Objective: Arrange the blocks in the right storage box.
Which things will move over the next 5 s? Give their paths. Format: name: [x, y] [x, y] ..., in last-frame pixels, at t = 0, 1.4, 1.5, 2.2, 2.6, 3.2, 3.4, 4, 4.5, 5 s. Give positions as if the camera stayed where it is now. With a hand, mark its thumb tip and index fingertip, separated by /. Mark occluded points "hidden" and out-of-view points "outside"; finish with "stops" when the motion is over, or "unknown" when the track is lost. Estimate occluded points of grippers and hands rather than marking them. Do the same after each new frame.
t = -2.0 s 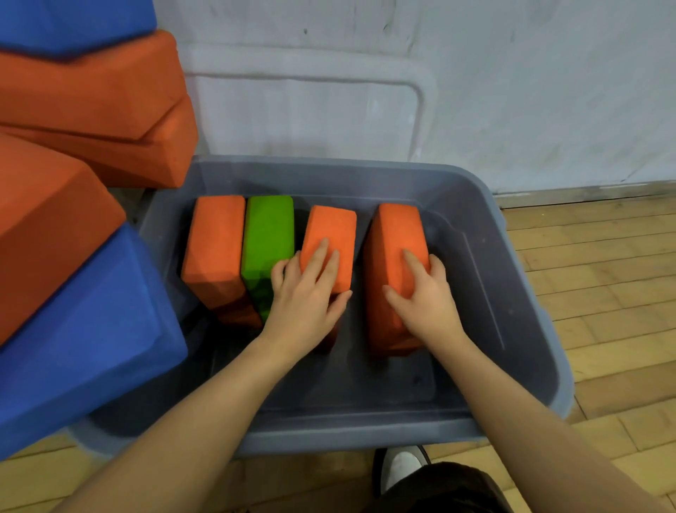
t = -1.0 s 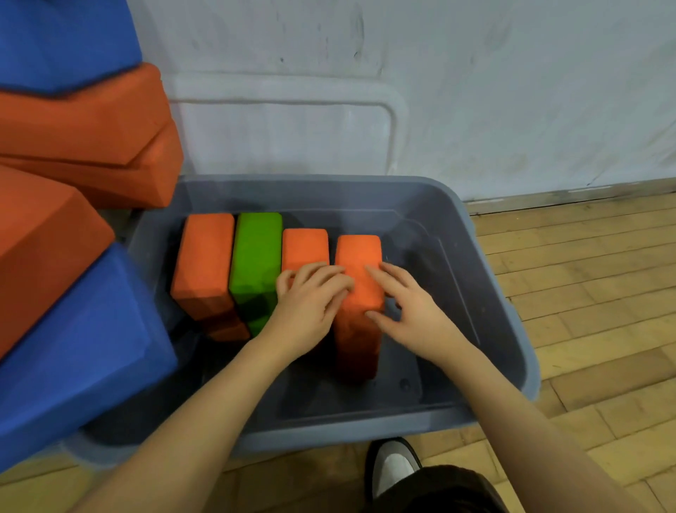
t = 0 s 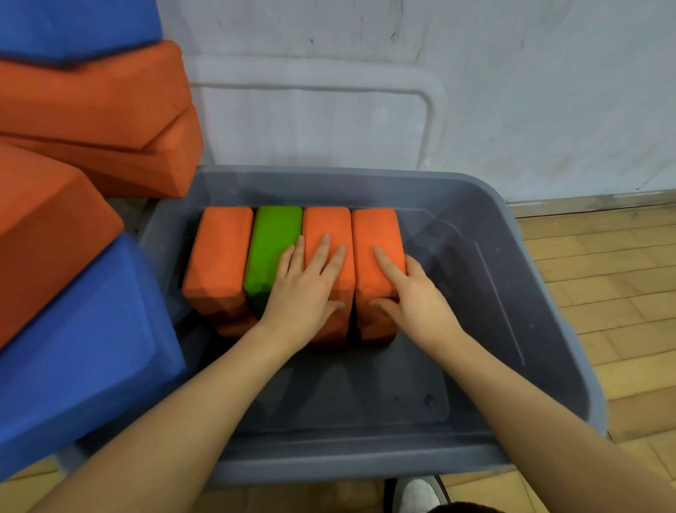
orange foam block: [44, 227] [44, 227] [44, 227] [44, 227] [33, 254] outside outside [124, 248] [179, 198] [259, 303]
blue foam block: [90, 347] [90, 347] [90, 347] [90, 347] [90, 347] [90, 347] [90, 347] [49, 336] [75, 234] [165, 282]
left hand: [331, 315]/[333, 254] [345, 295]/[339, 236] [340, 277]/[325, 227] outside outside unknown
right hand: [372, 297]/[380, 237] [368, 296]/[371, 243] [373, 289]/[372, 238] outside outside unknown

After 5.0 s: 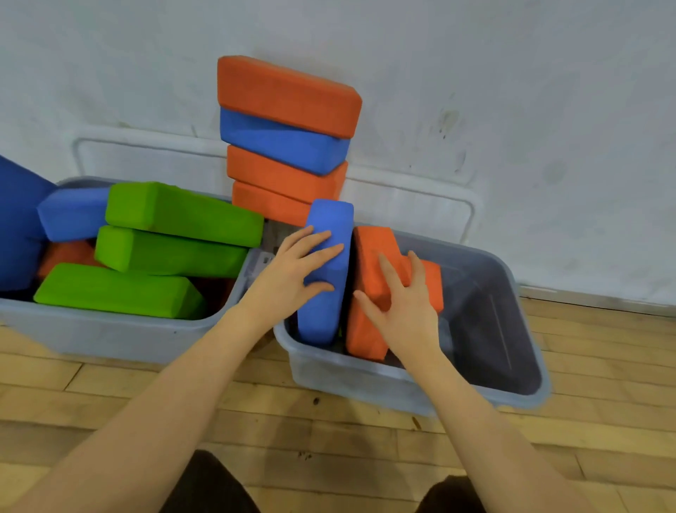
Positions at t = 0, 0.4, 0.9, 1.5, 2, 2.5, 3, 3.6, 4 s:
orange foam block: [375, 288] [384, 287] [366, 299] [361, 311] [357, 330] stops
blue foam block: [325, 271] [334, 277] [323, 295] [324, 304] [319, 309] [327, 309] [328, 315] [330, 320] [320, 321]
left hand: [329, 285]/[333, 245] [342, 280]/[344, 253] [327, 324]/[328, 303] [339, 297]/[332, 276] [330, 294]/[325, 271] [351, 299]/[330, 274] [347, 299]/[334, 276] [350, 300]/[337, 279] [342, 296]/[331, 272]
right hand: [356, 289]/[380, 250] [364, 287]/[384, 256] [345, 317]/[363, 283] [362, 293]/[366, 274] [349, 311]/[359, 293] [357, 282]/[351, 268] [353, 283]/[344, 266] [360, 287]/[349, 272] [347, 284]/[339, 269]

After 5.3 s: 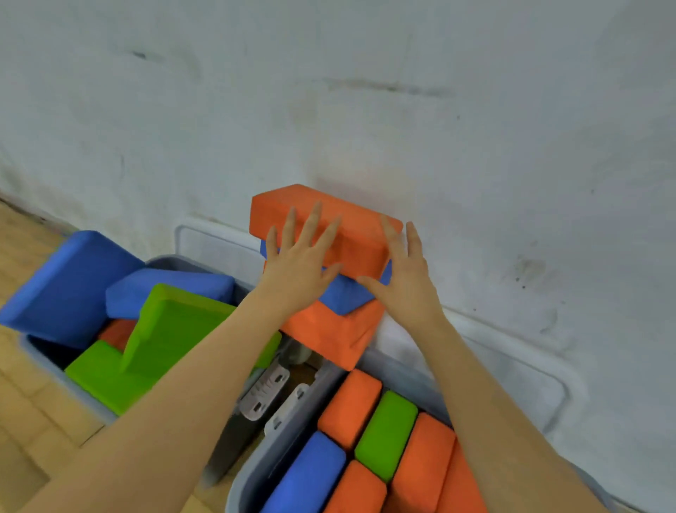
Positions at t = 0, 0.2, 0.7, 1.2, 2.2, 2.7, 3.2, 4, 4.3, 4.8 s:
orange foam block: [325, 227] [324, 225] [411, 219] [559, 308] [476, 356] [577, 476] [516, 476] [549, 500] outside outside
blue foam block: [340, 292] [340, 292] [340, 292] [340, 292] [384, 253] [473, 377] [412, 436] [466, 495] outside [466, 492]
left hand: [340, 262]/[339, 211] [332, 264]/[336, 215] [409, 265]/[402, 211] [490, 337]/[482, 288] [396, 319]/[397, 279] [463, 442]/[481, 400] [396, 472]/[421, 438] [506, 500]/[485, 432] [528, 493]/[515, 431] outside/[472, 448]
right hand: [359, 276]/[386, 216] [349, 265]/[373, 229] [430, 266]/[455, 226] [549, 344]/[562, 315] [482, 377]/[481, 342] [571, 503]/[569, 450] [501, 502]/[510, 434] outside/[541, 454] outside/[591, 510] outside/[549, 469]

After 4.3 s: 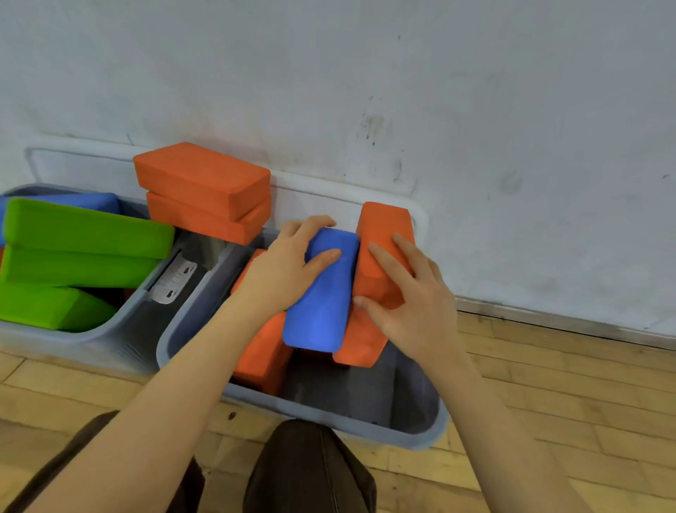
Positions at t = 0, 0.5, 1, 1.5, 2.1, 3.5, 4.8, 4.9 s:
orange foam block: [377, 280] [353, 286] [366, 303] [349, 331] [343, 338] [330, 358] stops
blue foam block: [322, 289] [313, 275] [311, 300] [296, 322] [300, 325] [300, 360] stops
left hand: [337, 247]/[331, 217] [327, 300]/[316, 245] [334, 301]/[337, 246] [321, 308]/[315, 259] [318, 335]/[317, 300] [318, 332]/[321, 304] [197, 194]/[200, 164] [197, 199]/[198, 173]
right hand: [359, 295]/[370, 244] [341, 282]/[360, 239] [349, 296]/[367, 250] [335, 313]/[354, 268] [322, 363]/[341, 313] [336, 338]/[348, 314] [208, 199]/[232, 172] [210, 199]/[229, 175]

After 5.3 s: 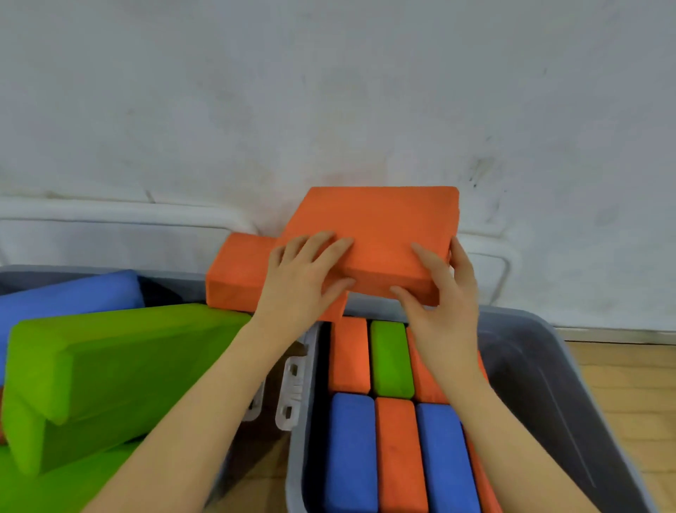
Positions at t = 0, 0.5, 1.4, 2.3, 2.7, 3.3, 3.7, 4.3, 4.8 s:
orange foam block: [375, 238] [431, 273] [413, 280] [449, 331] [510, 330] [650, 432] [641, 470] [628, 507] [628, 507]
orange foam block: [245, 275] [245, 275] [304, 251] [412, 334] [481, 359] [674, 396] [630, 355] [666, 387] [615, 363]
left hand: [349, 278]/[345, 241] [346, 303]/[342, 266] [342, 268]/[335, 242] [417, 358]/[408, 281] [480, 372]/[466, 284] [626, 397]/[599, 323] [578, 368]/[582, 314] [630, 399]/[616, 334] [585, 372]/[582, 328]
right hand: [395, 287]/[412, 241] [452, 320]/[466, 272] [411, 308]/[435, 265] [425, 352]/[448, 283] [487, 359]/[513, 283] [624, 456]/[636, 383] [625, 494]/[618, 419] [622, 449]/[629, 398] [598, 388]/[629, 343]

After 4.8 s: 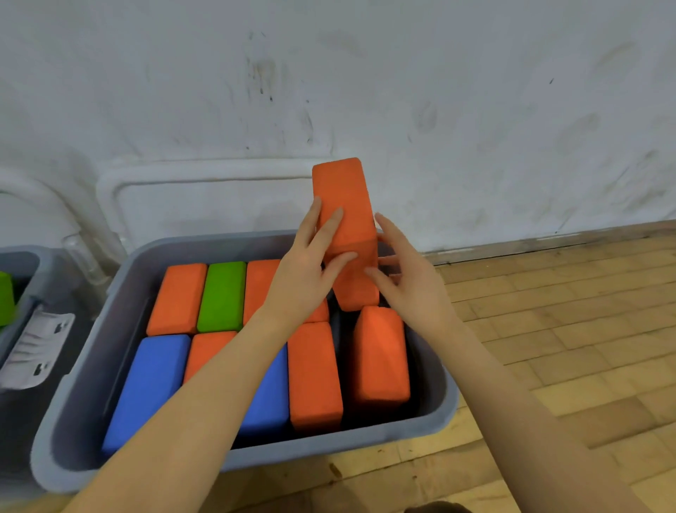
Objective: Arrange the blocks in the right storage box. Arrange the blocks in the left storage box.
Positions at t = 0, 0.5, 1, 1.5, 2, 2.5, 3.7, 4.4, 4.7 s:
orange foam block: [380, 356] [372, 355] [366, 367] [357, 356] stops
orange foam block: [346, 227] [330, 234] [346, 261] [347, 276] [344, 283] stops
green foam block: [6, 296] [6, 296] [6, 296] [6, 296] [6, 296] [6, 296] [6, 296] outside outside
left hand: [350, 252]/[338, 208] [328, 260]/[310, 222] [349, 287]/[342, 254] [338, 300]/[343, 277] [331, 310]/[334, 286] [311, 304]/[304, 283] outside outside outside
right hand: [369, 266]/[381, 212] [339, 351]/[374, 299] [343, 353]/[361, 312] [357, 313]/[353, 286] [351, 313]/[349, 295] [329, 291]/[334, 267] [13, 319]/[24, 286] outside outside

